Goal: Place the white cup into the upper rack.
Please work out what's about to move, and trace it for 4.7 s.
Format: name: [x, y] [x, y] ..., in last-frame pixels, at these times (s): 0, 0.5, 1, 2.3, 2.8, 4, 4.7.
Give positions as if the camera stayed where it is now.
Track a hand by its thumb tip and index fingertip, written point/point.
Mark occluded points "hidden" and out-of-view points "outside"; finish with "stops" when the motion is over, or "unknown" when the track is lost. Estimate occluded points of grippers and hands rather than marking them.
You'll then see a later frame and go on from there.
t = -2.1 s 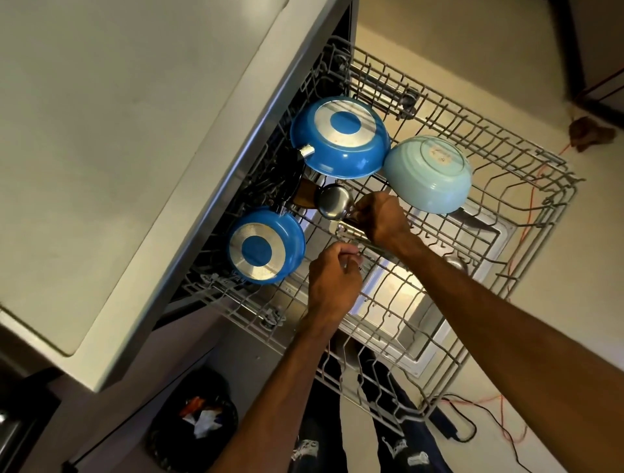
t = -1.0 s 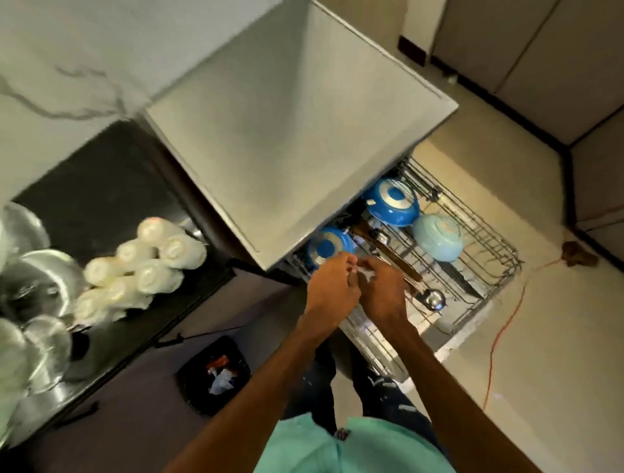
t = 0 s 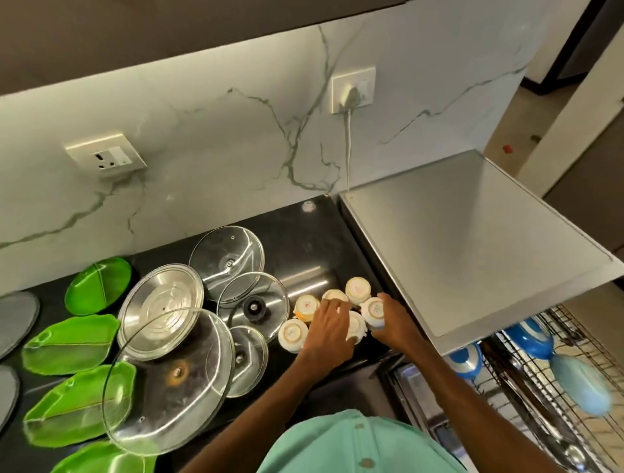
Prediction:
white cup: [373, 311] [387, 317] [441, 331] [530, 417] [531, 424] [503, 421] [503, 420]
white cup: [355, 327] [356, 330] [403, 337] [490, 386] [492, 394] stops
left hand: [355, 337]/[349, 305] [349, 344]/[352, 308] [421, 352]/[409, 319] [504, 399]/[486, 367] [498, 405]/[487, 375] [478, 411]/[481, 379] [484, 413]/[486, 379]
right hand: [367, 336]/[377, 299] [373, 332]/[391, 305] [429, 347]/[450, 317] [519, 423]/[538, 409] [522, 430]/[540, 413] [504, 435]/[507, 403] [493, 429]/[515, 405]

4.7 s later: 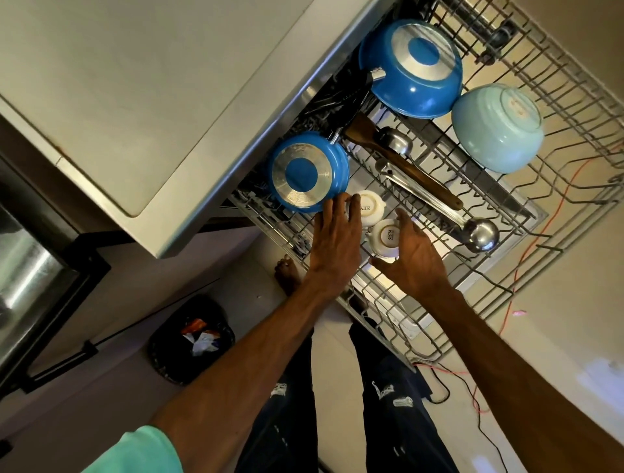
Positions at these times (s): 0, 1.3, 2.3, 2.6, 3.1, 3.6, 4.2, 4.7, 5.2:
white cup: outside outside outside outside outside outside [154, 276] [570, 319] [433, 274]
white cup: outside outside outside outside outside outside [104, 244] [401, 280] [374, 279]
left hand: [356, 245]/[352, 195] [354, 249]/[349, 200] [256, 347]/[251, 280] unknown
right hand: [369, 262]/[400, 212] [380, 268]/[395, 226] [311, 269]/[309, 239] outside outside outside [40, 383]/[73, 240] [527, 354]/[616, 301] [423, 293]/[439, 259]

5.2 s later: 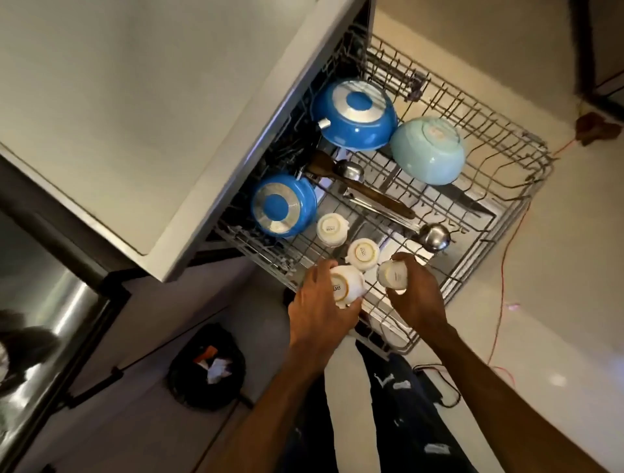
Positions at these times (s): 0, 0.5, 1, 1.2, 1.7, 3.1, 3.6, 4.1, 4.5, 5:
white cup: [345, 285] [362, 287] [392, 293] [419, 305] [416, 299] [408, 297] [406, 298] [408, 297] stops
left hand: [367, 296]/[338, 262] [378, 298]/[353, 261] [403, 310]/[393, 262] [421, 324]/[415, 269] [381, 308]/[382, 288] [378, 304]/[380, 295] [392, 291]/[399, 245] [384, 288]/[396, 264] [375, 286]/[390, 258] [377, 290]/[392, 259]
right hand: [386, 292]/[394, 262] [375, 291]/[404, 251] [416, 293]/[421, 277] [410, 317]/[421, 287] [405, 310]/[427, 287] [402, 310]/[413, 289] [402, 314]/[407, 285] [399, 311]/[408, 282] [401, 309]/[409, 278] [408, 313]/[402, 278]

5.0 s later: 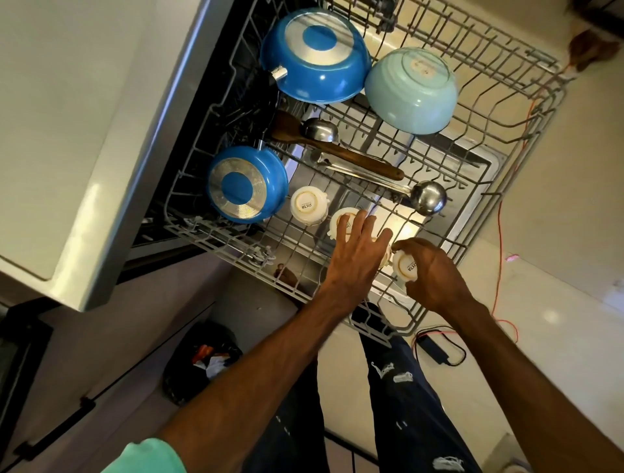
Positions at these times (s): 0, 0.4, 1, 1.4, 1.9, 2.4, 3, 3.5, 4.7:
white cup: [406, 264] [404, 251] [407, 251] [407, 247] [408, 253] hidden hidden hidden [405, 252]
white cup with floral print: hidden hidden hidden hidden hidden outside outside outside [355, 243]
white cup: hidden hidden hidden hidden hidden hidden outside outside [217, 253]
left hand: [369, 268]/[383, 230] [368, 269]/[387, 229] [365, 269]/[381, 232] [376, 274]/[375, 221] [356, 274]/[357, 240] outside/[20, 402] outside outside [276, 279]/[211, 205]
right hand: [407, 289]/[397, 250] [409, 273]/[395, 240] [401, 271]/[400, 233] [392, 271]/[404, 232] [404, 277]/[403, 246] [130, 394]/[112, 352] outside outside [338, 277]/[389, 208]

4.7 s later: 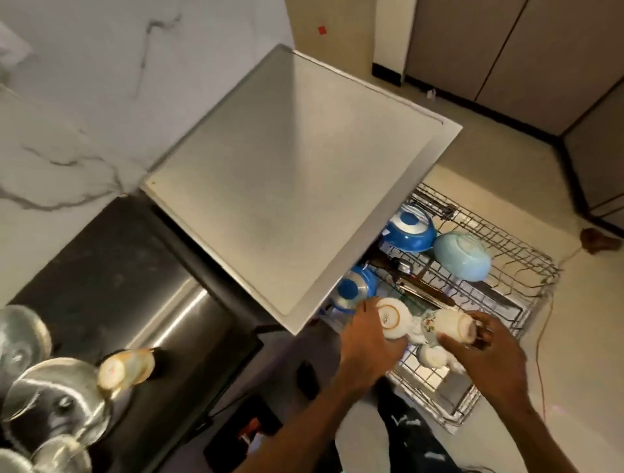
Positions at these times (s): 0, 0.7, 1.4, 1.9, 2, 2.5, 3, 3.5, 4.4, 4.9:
white cup with floral print: [449, 327] [445, 296] [424, 287] [421, 297] stops
white cup: [393, 318] [394, 282] [396, 281] [399, 287] stops
left hand: [411, 336]/[381, 299] [406, 290]/[380, 271] [407, 291]/[382, 269] [398, 295]/[389, 269] [397, 295]/[388, 269] [392, 295]/[387, 273] [394, 295]/[387, 275] [392, 303]/[385, 283] [235, 359]/[240, 337] [90, 434]/[79, 415]
right hand: [438, 342]/[461, 316] [437, 306]/[454, 287] [419, 297]/[431, 277] [419, 310]/[424, 287] [416, 311]/[422, 286] [417, 310]/[419, 283] [422, 310]/[420, 285] [418, 310]/[417, 286] [270, 336]/[265, 321] [117, 402]/[104, 362]

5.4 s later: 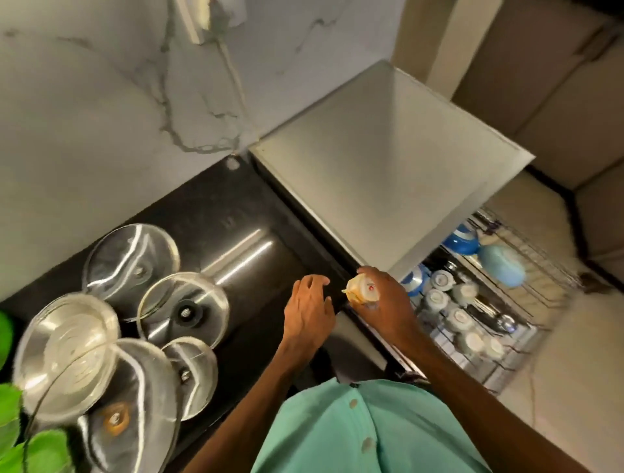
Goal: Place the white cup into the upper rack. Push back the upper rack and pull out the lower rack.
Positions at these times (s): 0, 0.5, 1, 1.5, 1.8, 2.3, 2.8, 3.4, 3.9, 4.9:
white cup with orange pattern: [362, 290] [548, 321] [581, 323] [525, 311] [506, 314] [493, 324] [494, 326] [493, 326] [502, 320] [502, 320]
grey wire upper dishwasher rack: [483, 297] [483, 297] [483, 297] [483, 297] [483, 297] [483, 297] [483, 297] [483, 297] [483, 297] [476, 273]
left hand: [328, 298]/[327, 279] [468, 322]/[467, 322] [513, 360]/[502, 346] [518, 359]/[506, 348] [511, 353]/[500, 345] [496, 353]/[489, 345] [506, 362]/[498, 358] [505, 363]/[501, 357] [523, 361]/[517, 356] [521, 334]/[504, 334]
right hand: [349, 303]/[359, 271] [513, 329]/[532, 307] [558, 337]/[567, 314] [513, 324]/[512, 298] [499, 325]/[493, 300] [490, 337]/[487, 319] [491, 337]/[490, 319] [489, 338]/[492, 321] [538, 330]/[537, 327] [551, 305]/[538, 308]

